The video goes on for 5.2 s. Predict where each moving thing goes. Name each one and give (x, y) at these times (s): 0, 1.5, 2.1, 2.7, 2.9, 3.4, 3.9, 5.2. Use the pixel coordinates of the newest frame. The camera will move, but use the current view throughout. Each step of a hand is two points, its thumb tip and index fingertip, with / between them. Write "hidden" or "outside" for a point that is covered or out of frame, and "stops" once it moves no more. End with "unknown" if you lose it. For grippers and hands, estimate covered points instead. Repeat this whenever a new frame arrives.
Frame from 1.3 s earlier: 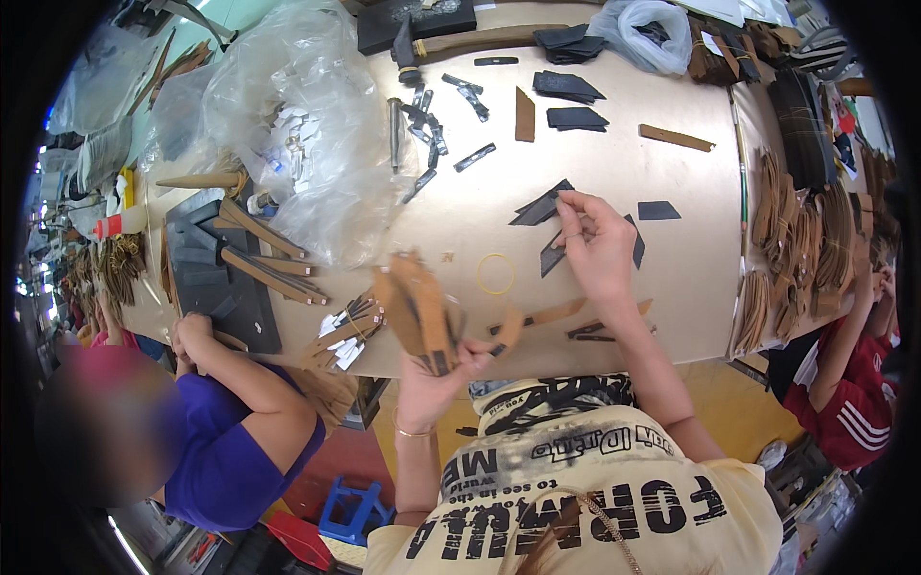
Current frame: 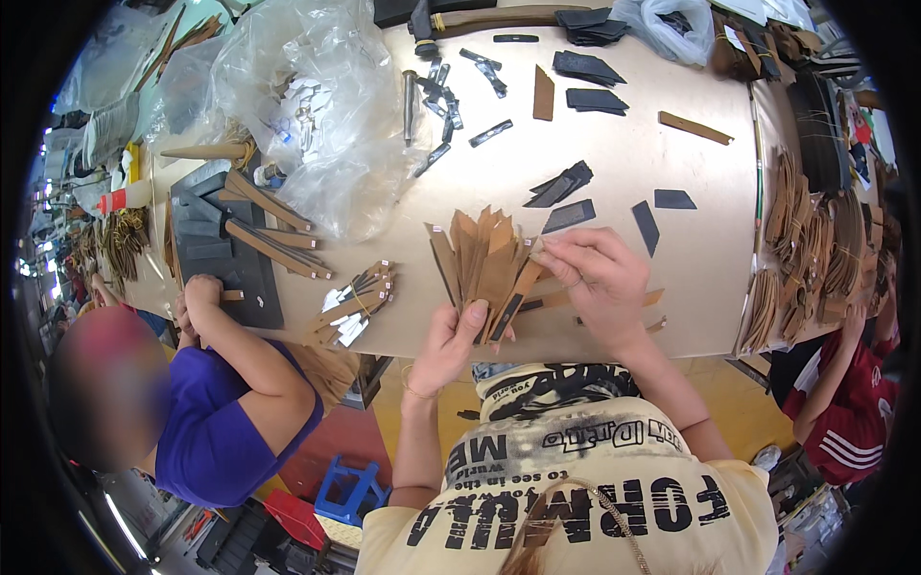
bunch of brown leather strips: (481, 266) (414, 239) (448, 226) stops
brown leather strip with black tip: (518, 292) (564, 263) (576, 297) (545, 314) (551, 301) (470, 244) (499, 249) hidden
black angled piece: hidden hidden hidden hidden hidden (602, 222) (566, 216) (566, 218)
left hand: (484, 303)/(507, 326) (457, 263)/(466, 267) (525, 327)/(518, 279) (535, 330)/(544, 316) (544, 329)/(555, 318) (488, 284)/(491, 272) (501, 263)/(506, 251) (456, 264)/(445, 261)
right hand: (548, 257)/(549, 239) (573, 263)/(569, 237) (578, 310)/(575, 291) (549, 335)/(547, 308) (560, 310)/(564, 301) (619, 194)/(610, 185) (581, 222)/(589, 198) (531, 294)/(529, 277)

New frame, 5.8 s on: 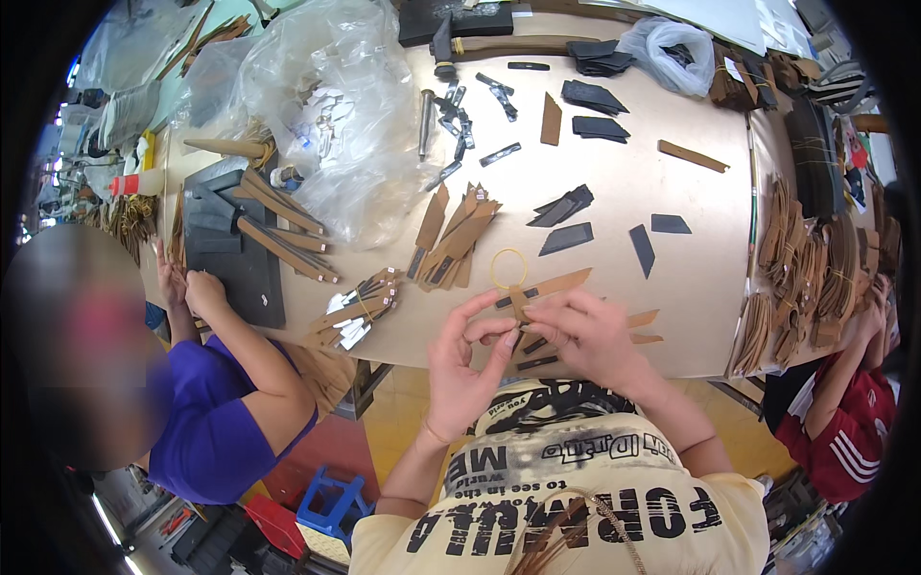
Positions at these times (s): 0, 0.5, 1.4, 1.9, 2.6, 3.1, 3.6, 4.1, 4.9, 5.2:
brown leather strip with black tip: (518, 306) (535, 319) (562, 366) hidden hidden hidden hidden hidden hidden hidden
brown leather strip with black tip: hidden hidden hidden (464, 241) (499, 268) (540, 324) (565, 358) (561, 348) hidden hidden
black angled piece: hidden (553, 279) (561, 234) (561, 234) (561, 234) (561, 234) hidden hidden hidden hidden
black angled piece: hidden hidden hidden hidden hidden (552, 298) (552, 211) (563, 205) hidden hidden
left hand: (513, 338)/(491, 292) (511, 349)/(504, 334) (521, 381)/(526, 375) (454, 287)/(441, 278) (498, 320)/(505, 308) (520, 351)/(527, 338) (524, 377)/(538, 365) (525, 351)/(530, 331) (447, 260)/(441, 246) (456, 270)/(444, 247)
right hand: (533, 337)/(529, 311) (572, 260)/(567, 255) (596, 239)/(608, 225) (569, 259)/(572, 252) (508, 314)/(503, 289) (563, 286)/(563, 279) (575, 201)/(576, 201) (593, 227)/(600, 214) (500, 269)/(474, 246) (499, 274)/(478, 253)

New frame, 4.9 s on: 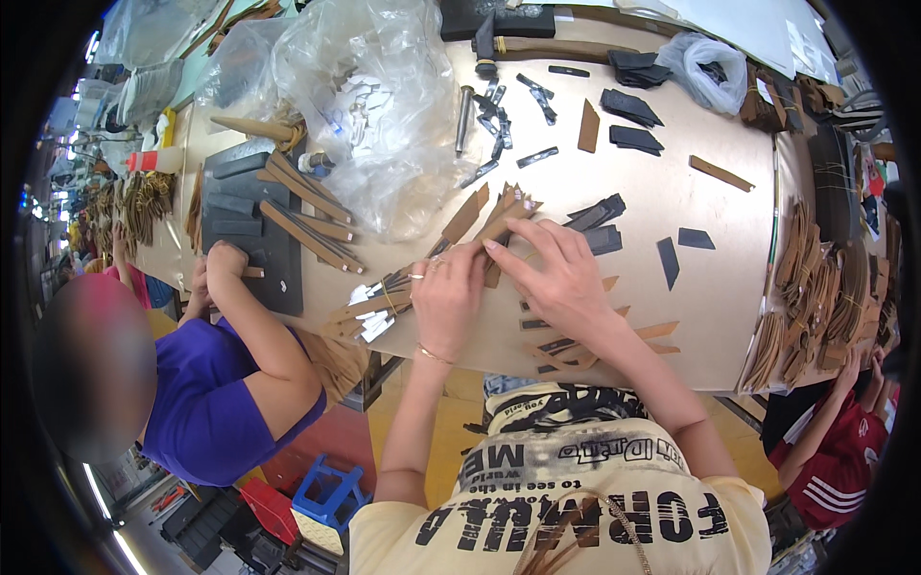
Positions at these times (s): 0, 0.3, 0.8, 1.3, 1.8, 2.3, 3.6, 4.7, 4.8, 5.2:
brown leather strip with black tip: hidden (499, 233) (509, 234) (499, 248) (541, 273) (549, 292) hidden hidden hidden hidden
brown leather strip with black tip: hidden hidden hidden hidden hidden hidden (501, 239) (543, 302) (535, 345) hidden
black angled piece: hidden hidden hidden hidden hidden hidden hidden (583, 240) (590, 219) (596, 211)
left hand: (475, 258)/(471, 244) (483, 269)/(472, 245) (476, 260)/(475, 257) (477, 282)/(487, 269) (521, 319)/(529, 303) (540, 334)/(547, 322) (485, 273)/(473, 258) (506, 341)/(510, 331) (513, 359)/(520, 348) (501, 273)/(507, 252)
right hand: (529, 271)/(506, 247) (527, 276)/(508, 253) (518, 296)/(497, 271) (532, 308)/(525, 285) (543, 325)/(545, 306) (554, 331)/(561, 317) (575, 254)/(580, 238) (604, 222)/(610, 226) (615, 212)/(620, 215) (632, 213)/(643, 198)

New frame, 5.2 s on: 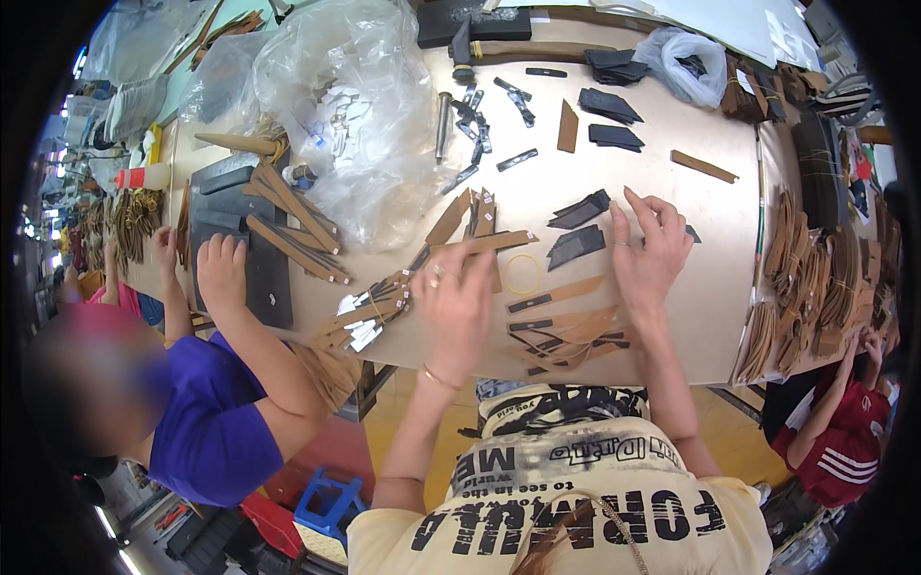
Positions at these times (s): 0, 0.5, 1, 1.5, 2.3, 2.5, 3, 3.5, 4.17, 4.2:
brown leather strip with black tip: (491, 243) (511, 247) (538, 276) (539, 282) (571, 325) hidden hidden hidden hidden hidden
brown leather strip with black tip: hidden hidden hidden hidden hidden hidden hidden (432, 244) (517, 281) (521, 288)
left hand: (486, 277)/(491, 256) (486, 293)/(493, 276) (521, 325)/(533, 304) (529, 319)/(538, 307) (541, 362)/(555, 341) (526, 328)/(525, 307) (459, 275)/(452, 265) (419, 271)/(424, 267) (518, 315)/(523, 302) (521, 321)/(526, 310)
right hand: (615, 211)/(625, 195) (539, 300)/(541, 277) (538, 320)/(538, 295) (542, 313)/(546, 291) (608, 198)/(608, 200) (606, 198)/(614, 191) (572, 244)/(575, 230) (472, 299)/(463, 268) (531, 311)/(533, 289) (534, 318)/(535, 296)

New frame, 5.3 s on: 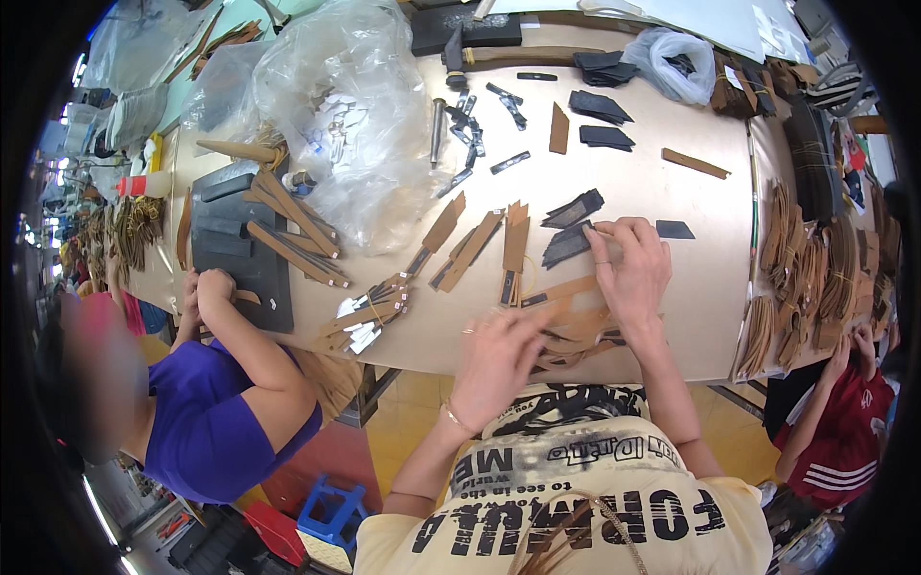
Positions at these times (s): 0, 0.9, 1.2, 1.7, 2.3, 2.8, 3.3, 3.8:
brown leather strip with black tip: hidden (517, 284) (540, 309) (536, 388) hidden hidden hidden hidden
brown leather strip with black tip: hidden (512, 251) (512, 251) (512, 251) (515, 250) (498, 274) (538, 316) (567, 377)
black angled piece: hidden hidden (550, 306) (566, 244) (567, 244) hidden hidden hidden
black angled piece: hidden hidden hidden hidden hidden hidden (556, 289) (571, 249)
left hand: (539, 337)/(542, 320) (519, 305)/(520, 293) (533, 325)/(534, 312) (511, 383)/(516, 374) (504, 290)/(490, 276) (508, 306)/(510, 295) (522, 336)/(526, 326) (524, 383)/(534, 375)
right hand: (595, 233)/(602, 230) (531, 298)/(529, 282) (559, 285)/(562, 280) (592, 232)/(595, 228) (572, 266)/(572, 247) (524, 308)/(522, 291) (573, 275)/(575, 276) (596, 243)/(597, 249)

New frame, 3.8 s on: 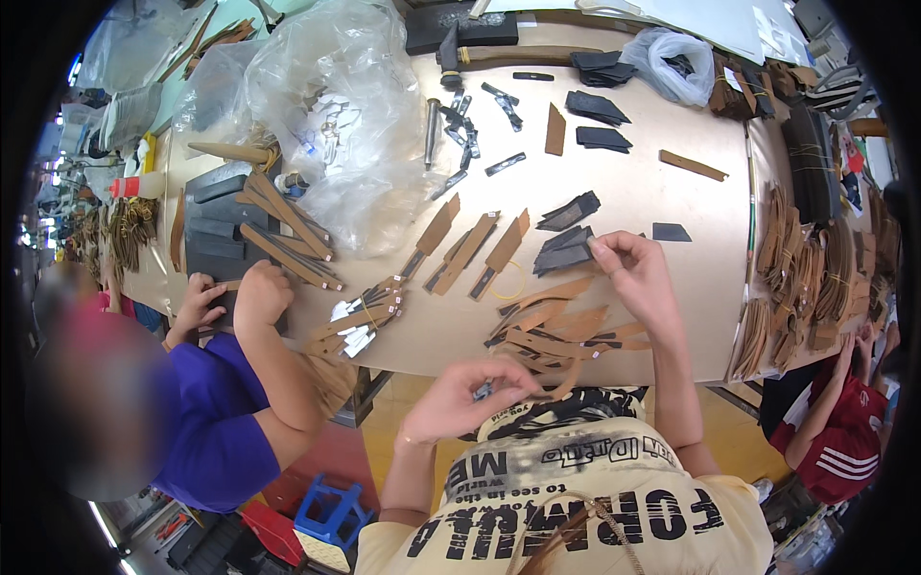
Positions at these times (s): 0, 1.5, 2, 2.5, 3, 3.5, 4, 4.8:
brown leather strip with black tip: (502, 252) (547, 316) (562, 378) hidden hidden hidden hidden hidden
brown leather strip with black tip: hidden (462, 254) (462, 254) (467, 248) (464, 250) (453, 252) (437, 257) (496, 295)
brown leather strip with black tip: hidden (467, 255) (467, 255) (473, 248) (479, 247) (453, 246) (485, 202) (491, 204)
black angled piece: hidden (577, 271) (562, 223) (563, 217) (568, 214) hidden hidden hidden
left hand: (519, 387)/(530, 379) (525, 348)/(530, 333) (520, 381)/(533, 369) (453, 278)/(445, 262) (465, 290)/(464, 279) (458, 293)/(455, 279) (442, 295)/(451, 286) (501, 329)/(502, 318)
right hand: (592, 246)/(593, 252) (600, 244)/(602, 246) (585, 207)/(580, 211) (590, 216)/(594, 205) (491, 299)/(492, 270) (479, 282)/(474, 267) (495, 246)/(503, 213) (571, 277)/(581, 267)

